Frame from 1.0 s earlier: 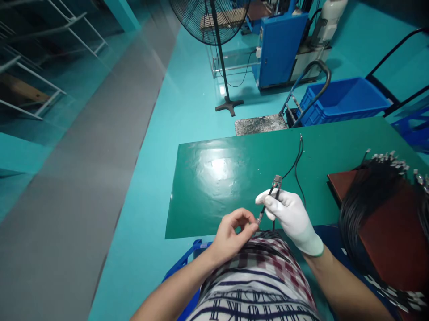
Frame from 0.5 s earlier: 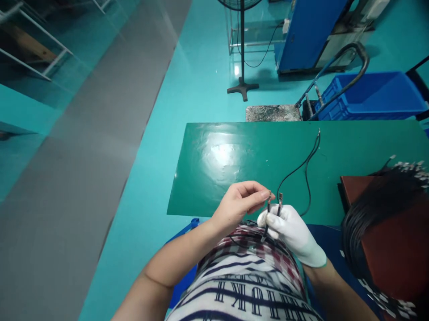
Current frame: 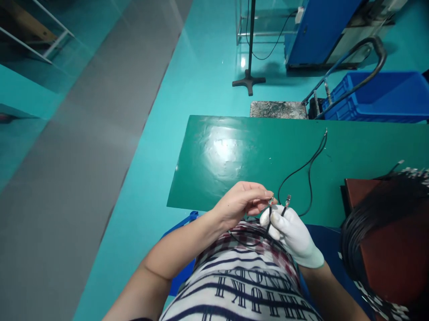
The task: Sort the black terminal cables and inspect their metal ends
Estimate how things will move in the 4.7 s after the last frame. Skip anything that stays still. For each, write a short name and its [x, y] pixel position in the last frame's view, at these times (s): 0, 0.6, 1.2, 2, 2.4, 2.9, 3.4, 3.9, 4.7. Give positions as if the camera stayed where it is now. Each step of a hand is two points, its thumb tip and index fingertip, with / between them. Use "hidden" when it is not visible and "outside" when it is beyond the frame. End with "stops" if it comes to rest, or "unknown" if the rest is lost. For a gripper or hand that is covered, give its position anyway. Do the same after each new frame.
black cable with metal terminals: [267, 227] [268, 227] [266, 240] [274, 224] [268, 225] [271, 228] [271, 227] [267, 228] [270, 237]
left hand: [277, 194]/[266, 204] [275, 202]/[274, 204] [278, 207]/[270, 206] [278, 201]/[275, 203] [280, 207]/[274, 207] [277, 208]/[274, 208] [274, 211]/[271, 209] [273, 208]/[271, 209] [273, 213]/[271, 210]
right hand: [268, 211]/[262, 225] [271, 209]/[265, 226] [270, 209]/[266, 231] [274, 213]/[266, 227] [267, 214]/[260, 228] [272, 216]/[264, 230] [262, 220]/[269, 229] [260, 218]/[270, 225] [265, 218]/[269, 227]

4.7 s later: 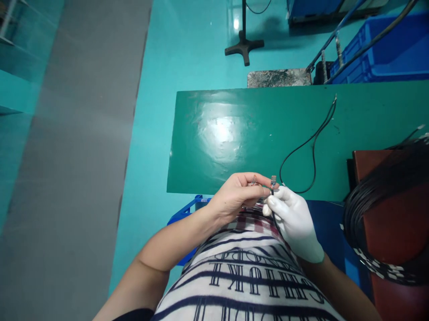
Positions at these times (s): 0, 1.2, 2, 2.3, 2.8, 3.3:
black cable with metal terminals: [271, 217] [269, 219] [267, 214] [258, 207] [198, 208] [254, 190]
left hand: [274, 192]/[273, 189] [276, 188]/[270, 188] [271, 180]/[278, 186] [261, 180]/[271, 181] [190, 79]/[171, 58] [280, 161]/[272, 171]
right hand: [266, 197]/[270, 207] [267, 192]/[260, 208] [269, 190]/[261, 198] [257, 190]/[256, 200] [285, 157]/[274, 160] [319, 164]/[316, 160]

